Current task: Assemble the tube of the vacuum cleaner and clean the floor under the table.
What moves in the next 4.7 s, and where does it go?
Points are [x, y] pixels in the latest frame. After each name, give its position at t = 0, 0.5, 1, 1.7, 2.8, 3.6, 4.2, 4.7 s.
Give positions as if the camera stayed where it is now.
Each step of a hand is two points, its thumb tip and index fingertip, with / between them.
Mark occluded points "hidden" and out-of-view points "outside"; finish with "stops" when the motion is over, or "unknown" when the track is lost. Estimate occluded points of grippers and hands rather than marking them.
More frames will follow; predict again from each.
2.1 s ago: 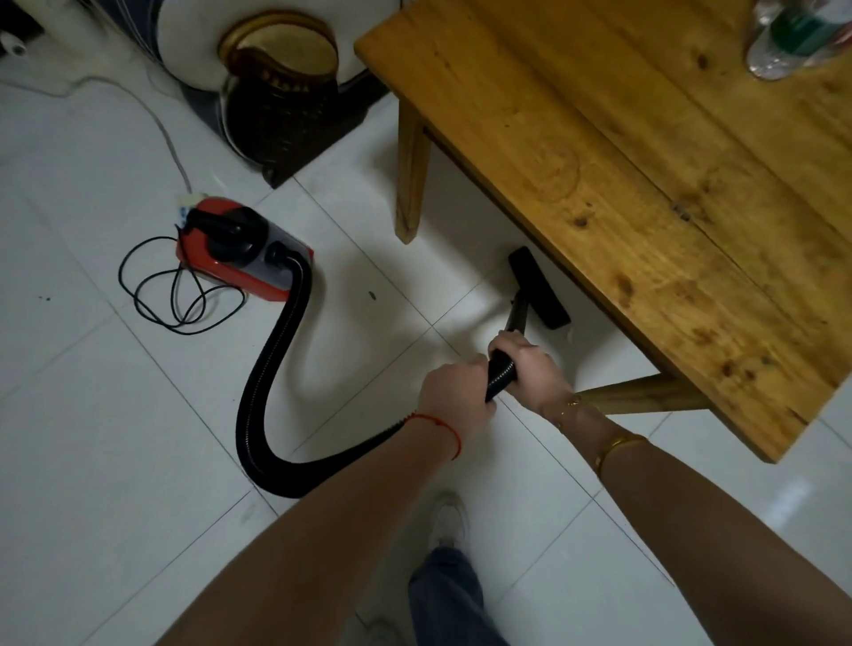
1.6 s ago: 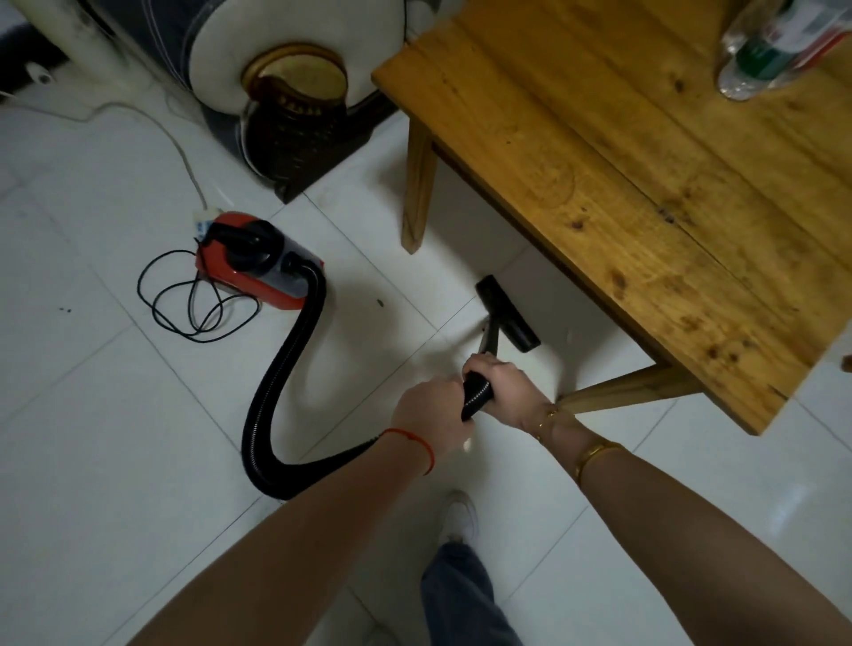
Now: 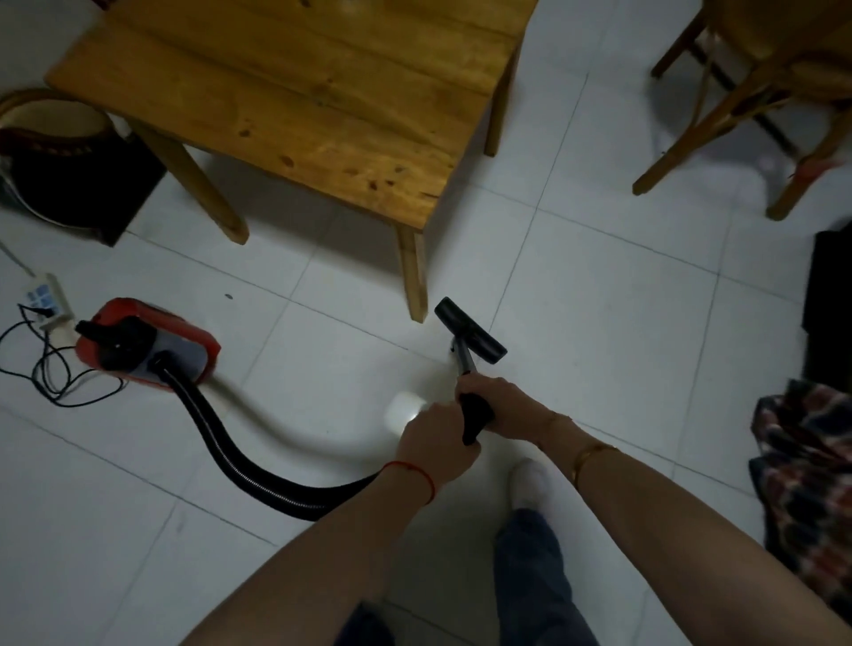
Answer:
black vacuum hose with tube and floor nozzle: [474, 413] [527, 288] [495, 312] [529, 253] [569, 201] [577, 242] [518, 191] [493, 240]
red and grey vacuum canister: [146, 345] [146, 345] [146, 345] [146, 345] [369, 231] [385, 257] [244, 364] [244, 364]
left hand: [471, 428]/[457, 419] [532, 300]/[521, 299] [498, 322]/[484, 319] [537, 257]/[521, 257] [583, 201]/[566, 207] [593, 240]/[574, 250] [527, 196]/[512, 200] [504, 248]/[494, 248]
right hand: [471, 416]/[463, 404] [523, 293]/[517, 288] [487, 312]/[489, 312] [523, 256]/[518, 256] [565, 212]/[555, 212] [571, 245]/[564, 250] [514, 193]/[507, 193] [490, 242]/[483, 231]

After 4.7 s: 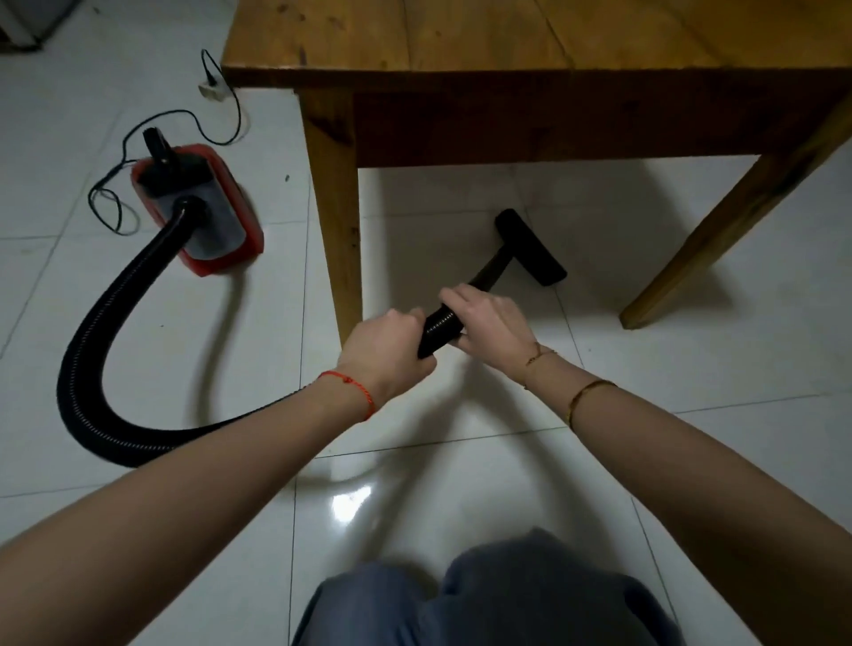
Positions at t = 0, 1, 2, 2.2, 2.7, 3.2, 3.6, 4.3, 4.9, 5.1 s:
black vacuum hose with tube and floor nozzle: [441, 328] [491, 313] [422, 344] [370, 363] [424, 325] [506, 257] [486, 247] [384, 333] [372, 352] [432, 332]
left hand: [428, 343]/[420, 329] [476, 326]/[471, 305] [410, 360]/[403, 347] [358, 382]/[347, 365] [413, 338]/[405, 327] [491, 269]/[488, 254] [475, 258]/[469, 244] [379, 349]/[365, 334] [357, 363]/[352, 345] [412, 340]/[413, 325]
right hand: [446, 336]/[451, 312] [504, 312]/[504, 304] [429, 340]/[431, 333] [377, 358]/[377, 351] [430, 324]/[425, 311] [500, 258]/[501, 248] [483, 252]/[483, 242] [390, 337]/[378, 324] [378, 349]/[382, 328] [436, 331]/[442, 314]

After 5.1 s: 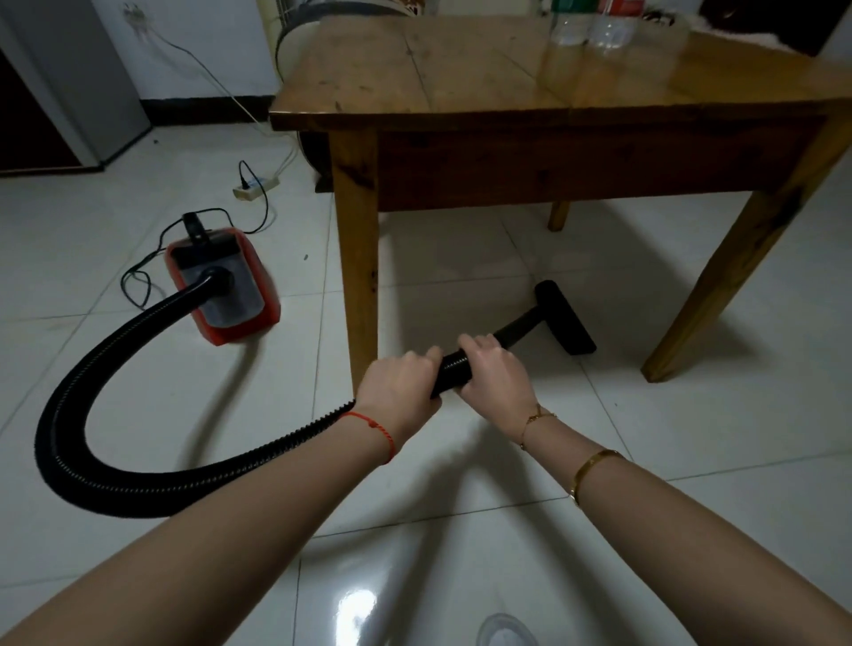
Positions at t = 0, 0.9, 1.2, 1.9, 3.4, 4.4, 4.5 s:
black vacuum hose with tube and floor nozzle: [453, 370] [508, 341] [438, 370] [406, 385] [491, 314] [376, 412] [387, 406]
left hand: [433, 376]/[434, 361] [495, 348]/[488, 331] [424, 380]/[418, 363] [396, 398]/[385, 382] [478, 325]/[473, 312] [356, 422]/[353, 401] [367, 412]/[366, 392]
right hand: [456, 373]/[461, 355] [515, 349]/[513, 334] [448, 376]/[445, 360] [404, 389]/[400, 375] [489, 320]/[486, 310] [374, 412]/[382, 390] [386, 406]/[392, 381]

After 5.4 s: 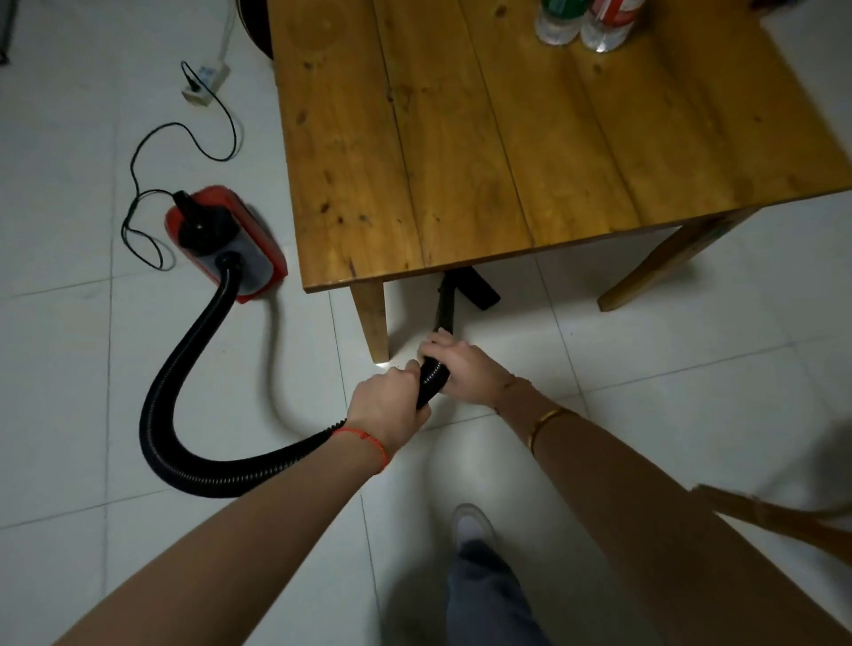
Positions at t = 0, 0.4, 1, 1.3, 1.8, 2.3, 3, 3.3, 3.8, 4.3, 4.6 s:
black vacuum hose with tube and floor nozzle: [431, 378] [369, 444] [297, 523] [391, 492] [512, 424] [378, 449] [219, 489] [345, 450] [543, 394] [513, 396] [442, 418]
left hand: [423, 390]/[412, 370] [351, 462]/[343, 435] [263, 541]/[274, 504] [367, 509]/[370, 475] [500, 431]/[488, 410] [362, 461]/[353, 439] [177, 506]/[183, 478] [319, 463]/[315, 442] [533, 396]/[523, 382] [507, 397]/[495, 379] [429, 423]/[420, 402]
right hand: [433, 378]/[430, 367] [376, 444]/[374, 428] [310, 526]/[312, 497] [408, 488]/[404, 472] [509, 429]/[516, 419] [386, 452]/[392, 441] [241, 481]/[240, 481] [361, 452]/[354, 448] [546, 400]/[542, 393] [520, 404]/[513, 396] [452, 423]/[448, 409]

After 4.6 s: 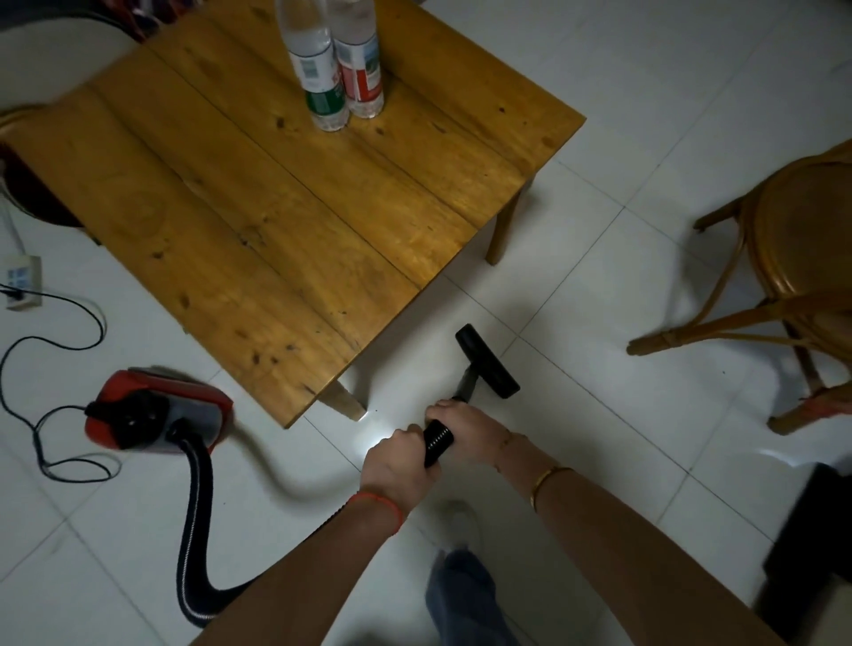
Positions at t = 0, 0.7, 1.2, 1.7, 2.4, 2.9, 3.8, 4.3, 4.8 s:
black vacuum hose with tube and floor nozzle: [437, 440] outside outside [74, 634] [129, 434] [60, 500] [8, 407] [25, 361] [2, 445]
left hand: [431, 452]/[416, 441] outside outside outside [102, 451]/[106, 451] [23, 525]/[34, 522] outside outside outside
right hand: [445, 436]/[436, 429] [292, 631]/[290, 623] outside [102, 611]/[99, 607] [151, 425]/[142, 430] [82, 485]/[79, 489] [30, 403]/[27, 406] [53, 362]/[31, 369] [21, 452]/[12, 446]

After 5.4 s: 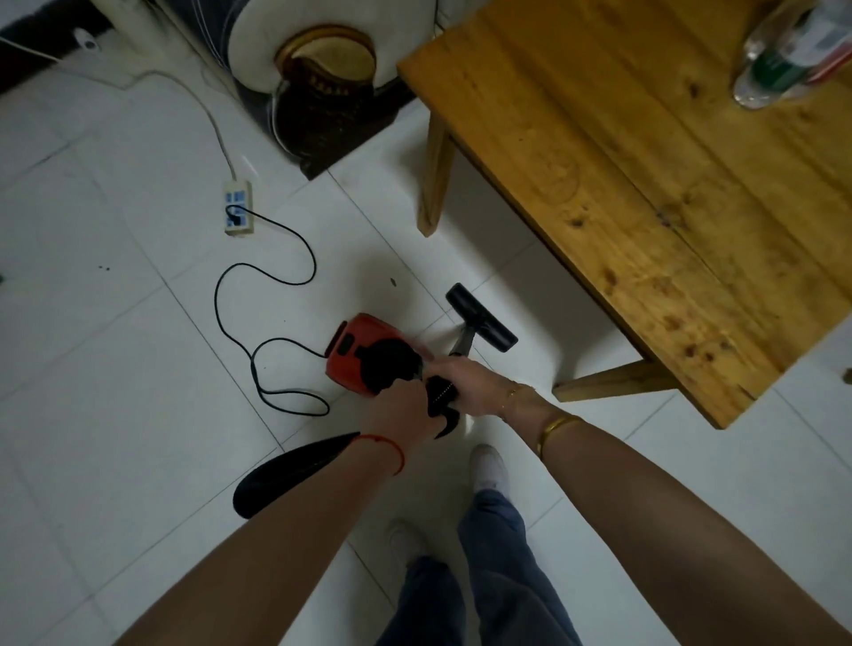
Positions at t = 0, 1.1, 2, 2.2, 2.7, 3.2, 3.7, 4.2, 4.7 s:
black vacuum hose with tube and floor nozzle: [441, 393] [427, 366] [458, 456] [496, 433] [505, 441] [456, 558] [498, 636] [614, 612] [753, 528]
left hand: [436, 409]/[423, 410] [427, 380]/[412, 384] [444, 473]/[441, 472] [485, 447]/[482, 448] [494, 458]/[491, 457] [444, 590]/[440, 582] outside outside/[605, 625] [775, 557]/[752, 536]
right hand: [445, 402]/[432, 395] [430, 368]/[421, 369] [462, 455]/[453, 443] [500, 430]/[489, 422] [507, 443]/[495, 424] [452, 546]/[446, 539] [493, 620]/[487, 610] [603, 594]/[596, 589] [747, 522]/[729, 515]

